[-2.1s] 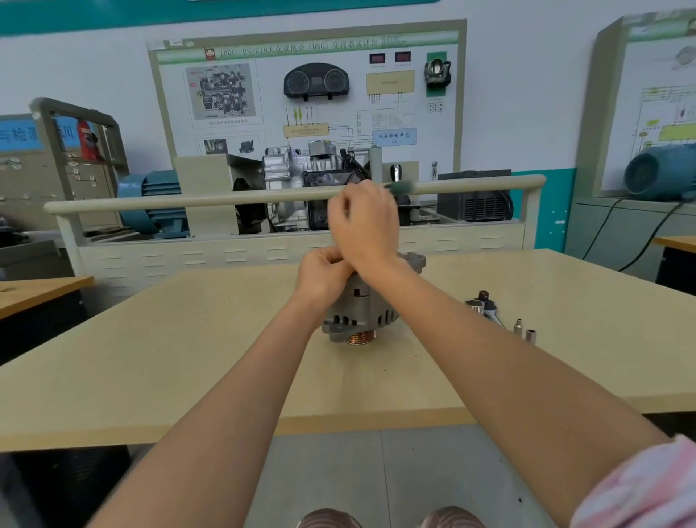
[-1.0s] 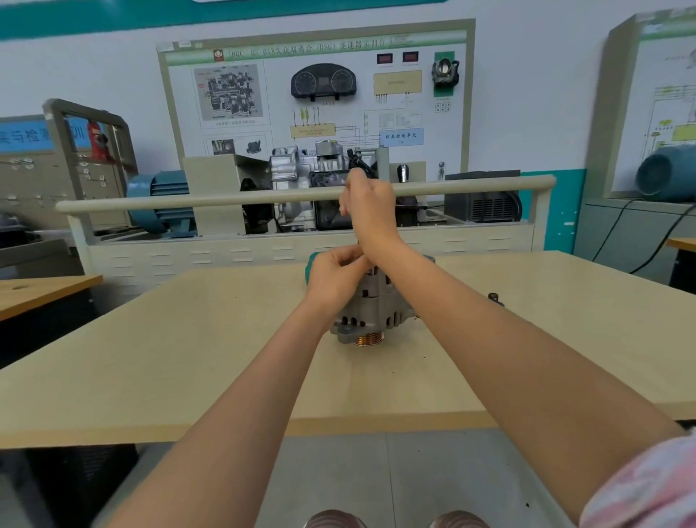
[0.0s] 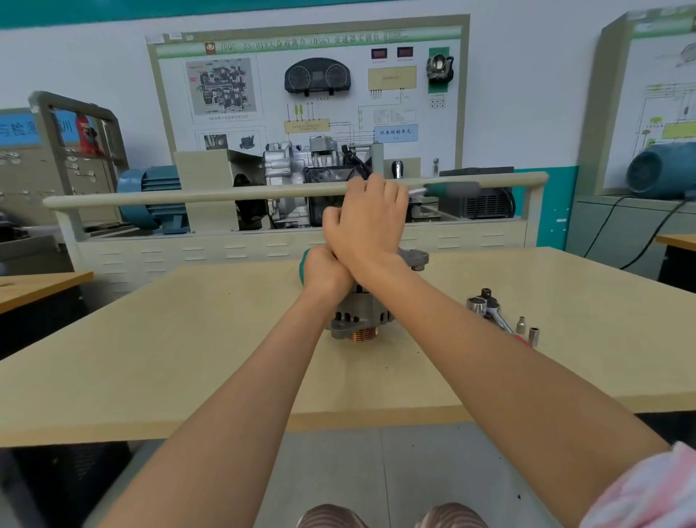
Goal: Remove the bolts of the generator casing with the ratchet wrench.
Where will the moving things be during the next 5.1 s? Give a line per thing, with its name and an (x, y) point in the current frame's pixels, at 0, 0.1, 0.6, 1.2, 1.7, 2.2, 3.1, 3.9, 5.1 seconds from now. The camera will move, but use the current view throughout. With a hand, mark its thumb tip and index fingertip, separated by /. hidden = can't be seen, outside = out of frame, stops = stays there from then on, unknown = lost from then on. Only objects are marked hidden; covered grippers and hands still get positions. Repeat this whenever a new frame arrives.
ratchet wrench with green and grey handle: (419, 192) (419, 193) (365, 194) (363, 206) (362, 194) (413, 187) (361, 191) (421, 206) (408, 185)
left hand: (349, 258)/(353, 262) (350, 259)/(353, 264) (364, 252)/(369, 252) (373, 247)/(368, 244) (369, 246)/(371, 245) (350, 256)/(356, 257) (375, 239)/(383, 256) (378, 236)/(393, 248) (372, 247)/(382, 257)
right hand: (340, 200)/(353, 203) (339, 197)/(354, 200) (352, 170)/(343, 202) (361, 165)/(362, 190) (348, 172)/(355, 199) (337, 194)/(348, 196) (362, 168)/(360, 194) (366, 186)/(376, 211) (353, 185)/(364, 212)

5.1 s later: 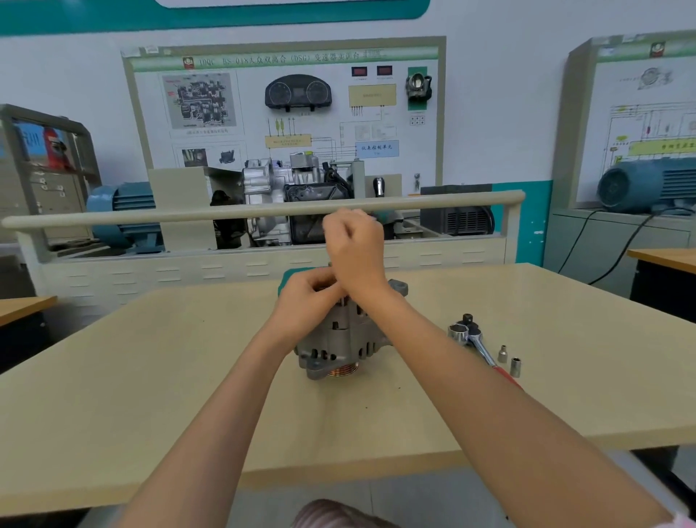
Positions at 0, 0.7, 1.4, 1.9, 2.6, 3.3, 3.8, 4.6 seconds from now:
ratchet wrench with green and grey handle: (383, 222) (344, 242) (369, 270) (348, 242) (394, 224) (346, 231) (374, 216) (407, 236)
left hand: (349, 281)/(358, 294) (350, 274)/(364, 275) (352, 274)/(365, 268) (347, 273)/(361, 270) (347, 287)/(345, 282) (345, 278)/(353, 279) (336, 286)/(341, 282) (346, 282)/(347, 282)
right hand: (326, 221)/(337, 250) (333, 206)/(344, 235) (376, 232)/(359, 260) (340, 200)/(333, 242) (308, 217)/(329, 238) (305, 213)/(320, 249) (314, 215)/(308, 210) (372, 223)/(360, 217)

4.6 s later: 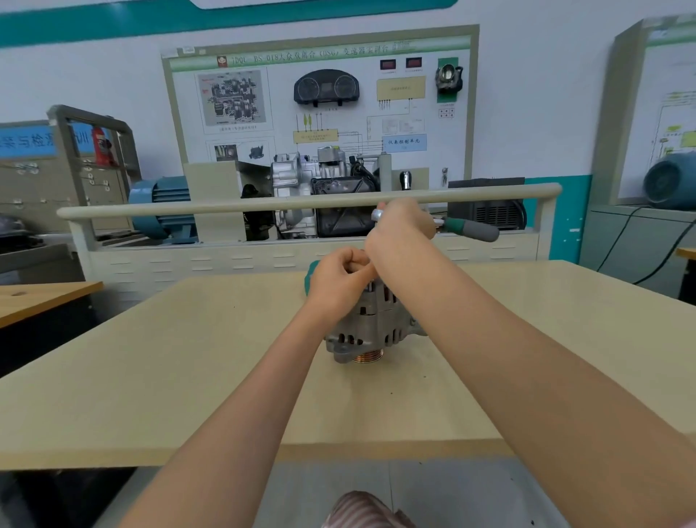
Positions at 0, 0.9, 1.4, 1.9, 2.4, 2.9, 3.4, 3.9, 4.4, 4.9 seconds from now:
ratchet wrench with green and grey handle: (437, 223) (411, 211) (413, 204) (365, 217) (363, 215) (362, 218) (373, 212) (415, 205) (383, 214) (358, 218)
right hand: (401, 210)/(390, 204) (376, 205)/(372, 205) (378, 208)/(383, 203) (355, 215)/(342, 207) (352, 214)/(331, 205) (352, 214)/(334, 204) (368, 210)/(358, 207) (384, 208)/(391, 206) (378, 210)/(375, 204) (353, 212)/(343, 209)

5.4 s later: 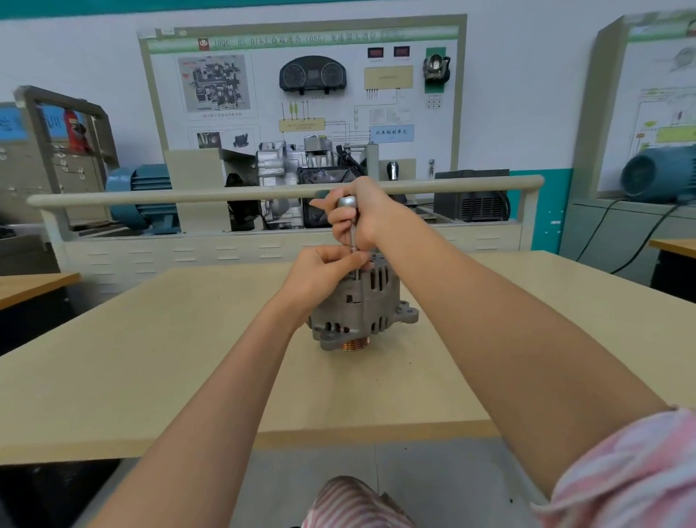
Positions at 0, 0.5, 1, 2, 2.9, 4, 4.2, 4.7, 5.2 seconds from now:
ratchet wrench with green and grey handle: (348, 204) (355, 202) (348, 206) (348, 205) (351, 204) (354, 202) (406, 192) (355, 202) (358, 206)
right hand: (341, 200)/(314, 199) (359, 194)/(350, 191) (317, 195)/(301, 208) (334, 202)/(318, 200) (335, 203)/(316, 198) (338, 203)/(316, 203) (370, 197)/(368, 188) (358, 198)/(349, 184) (338, 202)/(315, 200)

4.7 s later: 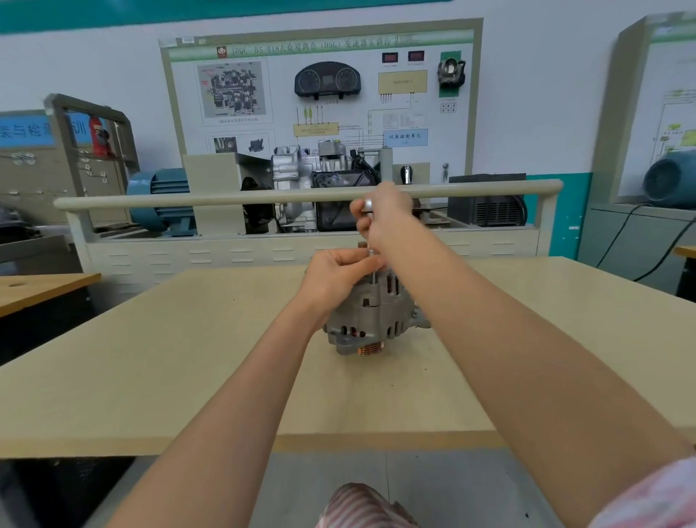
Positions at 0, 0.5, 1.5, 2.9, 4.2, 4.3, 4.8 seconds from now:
ratchet wrench with green and grey handle: (371, 206) (374, 209) (375, 208) (435, 202) (432, 202) (416, 193) (437, 200)
left hand: (382, 260)/(388, 261) (384, 260)/(388, 264) (385, 257)/(387, 260) (371, 267)/(373, 259) (369, 264)/(373, 260) (376, 260)/(379, 258) (363, 267)/(367, 267)
right hand: (374, 202)/(365, 188) (354, 206)/(331, 204) (368, 207)/(357, 195) (369, 201)/(367, 201) (346, 200)/(357, 211) (341, 195)/(355, 221) (351, 205)/(363, 206)

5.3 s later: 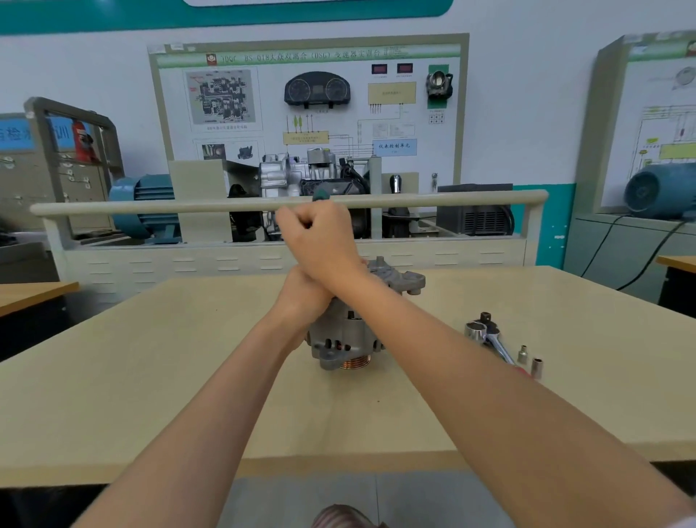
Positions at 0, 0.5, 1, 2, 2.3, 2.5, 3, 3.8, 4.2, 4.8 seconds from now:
ratchet wrench with green and grey handle: (322, 200) (402, 203) (394, 209) (378, 232) (375, 232) (354, 238) (414, 211) (409, 203) (399, 205) (357, 227)
left hand: (343, 273)/(354, 266) (351, 277)/(361, 279) (373, 262)/(380, 275) (373, 255)/(387, 257) (371, 255)/(388, 260) (363, 257)/(382, 266) (351, 272)/(362, 274) (354, 269)/(366, 274) (358, 269)/(369, 278) (368, 263)/(379, 273)
right hand: (286, 214)/(308, 240) (327, 201)/(337, 217) (335, 202)/(354, 224) (373, 195)/(381, 218) (367, 196)/(378, 219) (332, 191)/(343, 223) (329, 197)/(342, 223) (327, 193)/(333, 227) (337, 197)/(340, 229) (354, 178)/(357, 205)

